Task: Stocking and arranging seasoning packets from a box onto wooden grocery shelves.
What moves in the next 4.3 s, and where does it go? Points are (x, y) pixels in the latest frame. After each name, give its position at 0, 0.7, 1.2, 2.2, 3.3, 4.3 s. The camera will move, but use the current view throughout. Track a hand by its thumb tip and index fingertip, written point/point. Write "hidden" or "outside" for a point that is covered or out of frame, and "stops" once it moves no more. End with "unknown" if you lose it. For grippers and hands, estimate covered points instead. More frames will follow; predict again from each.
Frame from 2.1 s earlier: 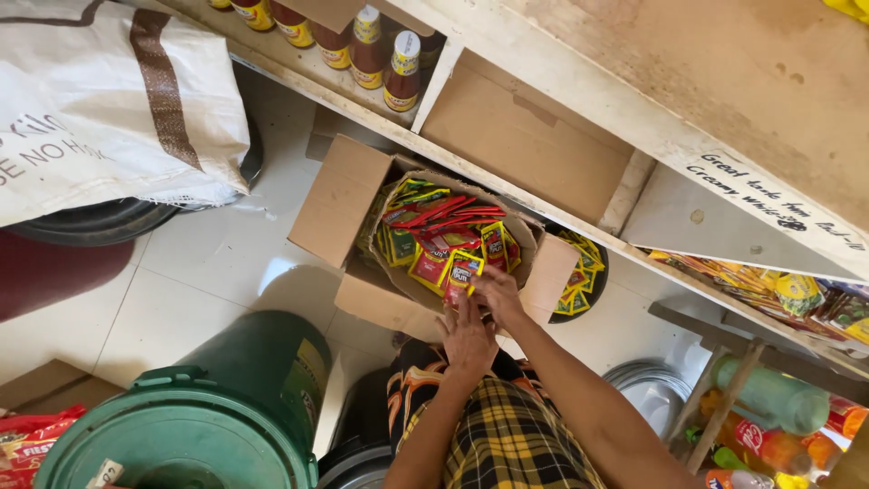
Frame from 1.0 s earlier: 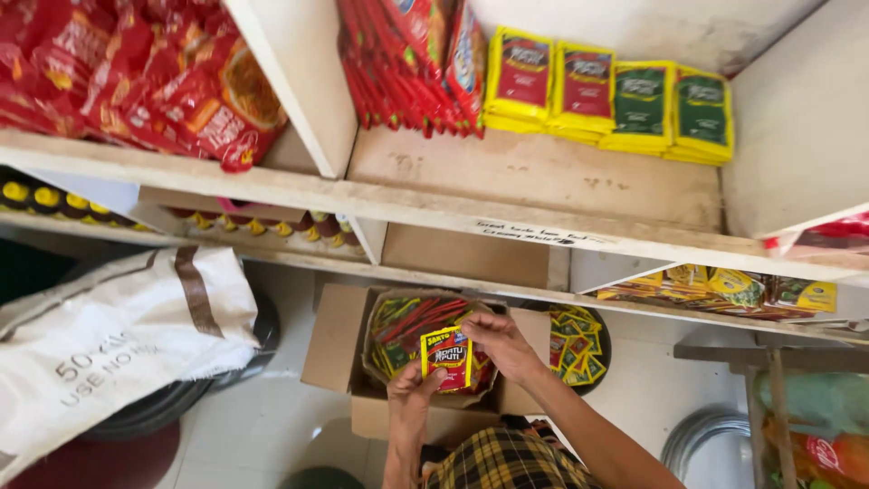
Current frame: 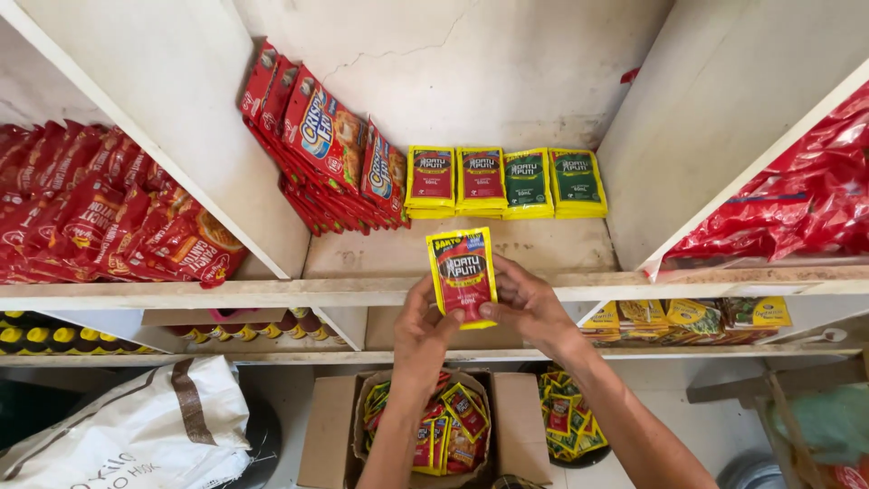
red and yellow Datu Puti sachet: (463, 278) (438, 159) (435, 160) (435, 165) hidden hidden
left hand: (462, 313)/(443, 273) (423, 181)/(427, 154) (424, 183)/(421, 159) (413, 209)/(411, 174) (400, 484)/(392, 464) outside/(411, 478)
right hand: (481, 310)/(477, 254) (459, 178)/(453, 156) (453, 181)/(445, 160) (450, 187)/(451, 167) (447, 445)/(441, 432) (453, 464)/(439, 440)

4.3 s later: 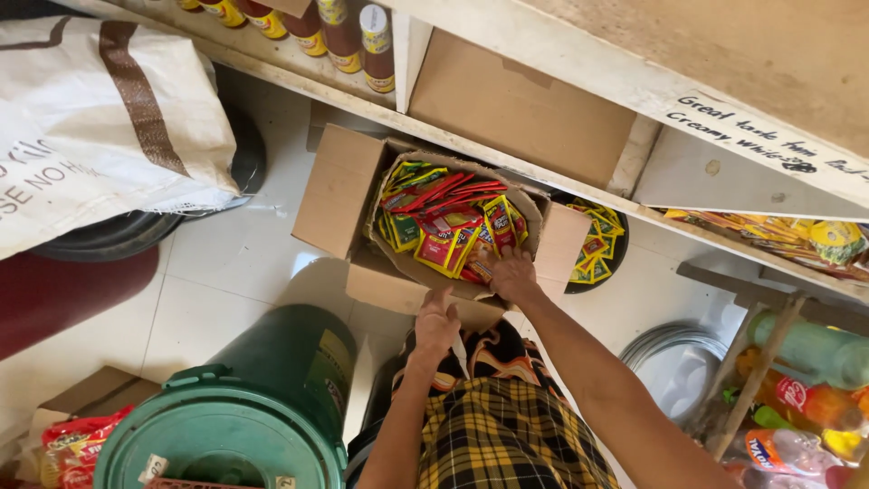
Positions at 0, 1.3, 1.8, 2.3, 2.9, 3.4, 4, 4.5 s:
red and yellow Datu Puti sachet: (501, 225) (463, 261) (471, 277) (483, 277) (505, 265) (684, 219) outside outside
left hand: (454, 305)/(450, 286) (464, 268)/(461, 259) (462, 278)/(468, 270) (475, 281)/(479, 268) (502, 277)/(511, 261) (725, 332)/(762, 228) outside outside
right hand: (492, 284)/(483, 254) (474, 286)/(474, 280) (484, 258)/(483, 245) (500, 262)/(498, 256) (534, 284)/(533, 264) (772, 270)/(783, 227) outside outside

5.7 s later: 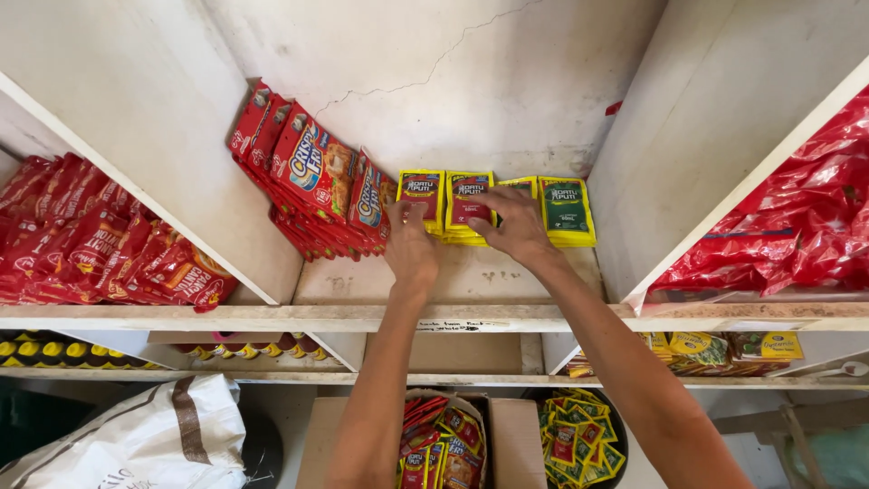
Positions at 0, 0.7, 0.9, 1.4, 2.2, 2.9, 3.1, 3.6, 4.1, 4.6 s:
red Crispy Fry packet: (462, 466) (462, 466) (462, 466) (462, 466) (462, 466) (456, 455) (456, 455) (457, 451) (444, 447) (459, 461)
left hand: (429, 235)/(424, 205) (426, 283)/(440, 257) (401, 347)/(417, 326) outside/(386, 479) outside outside outside outside stops
right hand: (474, 223)/(475, 197) (466, 271)/(479, 274) (446, 334)/(456, 334) (439, 463)/(438, 459) outside (448, 473)/(452, 463) (445, 460)/(452, 456) (445, 447)/(457, 450) (439, 437)/(444, 434) (400, 462)/(404, 460)

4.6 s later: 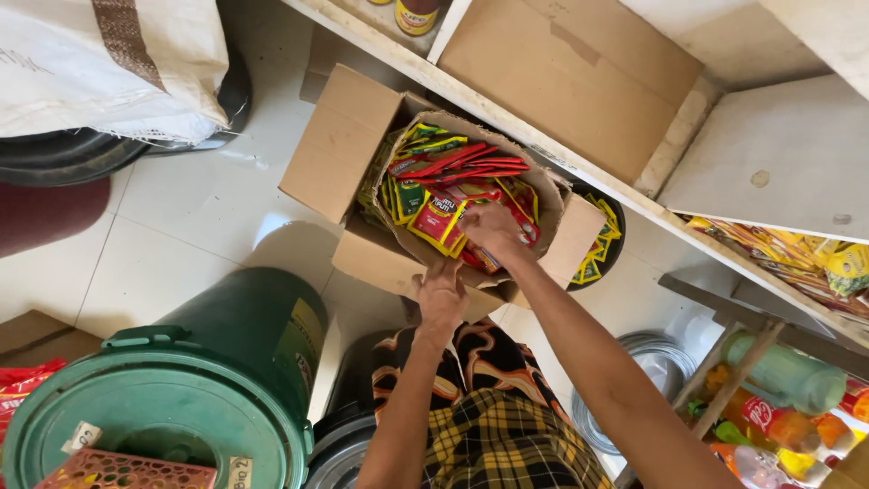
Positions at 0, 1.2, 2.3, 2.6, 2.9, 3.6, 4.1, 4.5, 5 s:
red and yellow Datu Puti sachet: (462, 227) (459, 225) (574, 309) (653, 293) (783, 294) outside outside outside outside
left hand: (458, 279)/(460, 262) (458, 277)/(457, 257) (587, 316)/(588, 291) (665, 292)/(667, 280) (795, 341)/(822, 281) outside outside outside outside
right hand: (464, 222)/(466, 220) (465, 217)/(471, 214) (631, 278)/(615, 269) (684, 329)/(679, 293) (816, 332)/(816, 284) outside outside outside outside

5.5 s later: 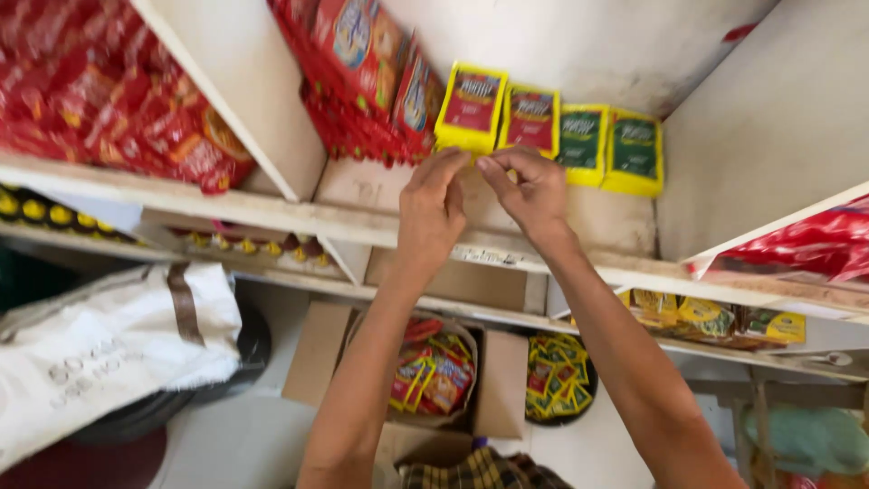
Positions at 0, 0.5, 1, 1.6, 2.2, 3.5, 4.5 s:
red and yellow Datu Puti sachet: (406, 379) (406, 379) (406, 379) (409, 383) (411, 389) (399, 400) (460, 334)
left hand: (452, 179)/(464, 153) (376, 356)/(373, 343) (386, 406)/(387, 397) (399, 387)/(393, 372) (406, 394)/(391, 383) (383, 404)/(377, 390) (449, 351)/(438, 307)
right hand: (483, 164)/(488, 159) (401, 329)/(403, 322) (421, 368)/(418, 361) (422, 395)/(421, 382) (416, 392)/(414, 384) (405, 395)/(404, 389) (474, 349)/(469, 314)

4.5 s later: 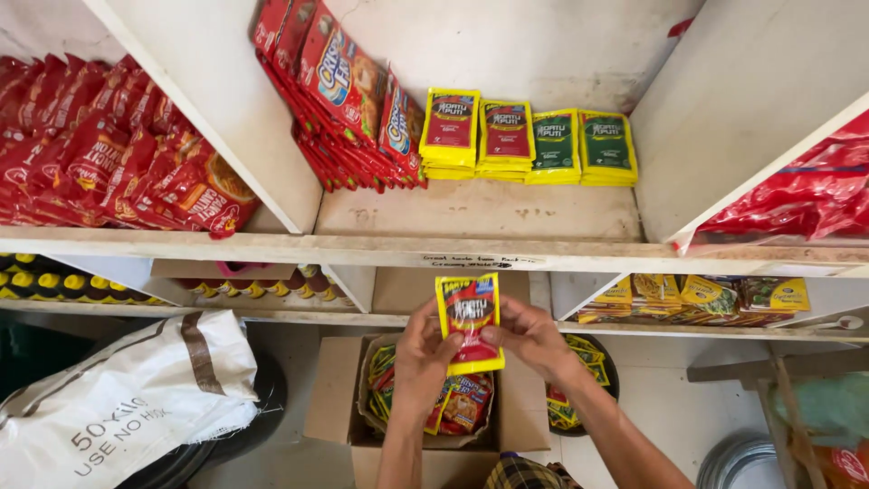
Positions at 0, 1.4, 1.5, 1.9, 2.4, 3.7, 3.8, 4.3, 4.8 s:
red and yellow Datu Puti sachet: (470, 323) (509, 116) (508, 120) (506, 125) (500, 128) (510, 122) stops
left hand: (460, 339)/(445, 298) (488, 137)/(493, 122) (488, 138)/(495, 123) (490, 150)/(492, 133) (459, 160)/(459, 134) (475, 160)/(490, 138) (473, 159)/(485, 140) (469, 159)/(480, 132) (463, 270)/(467, 253)
right hand: (485, 334)/(475, 301) (528, 122)/(526, 103) (527, 125)/(528, 105) (522, 132)/(525, 114) (517, 136)/(524, 117) (509, 166)/(521, 138) (510, 169)/(516, 133) (516, 172)/(515, 132) (503, 281)/(511, 276)

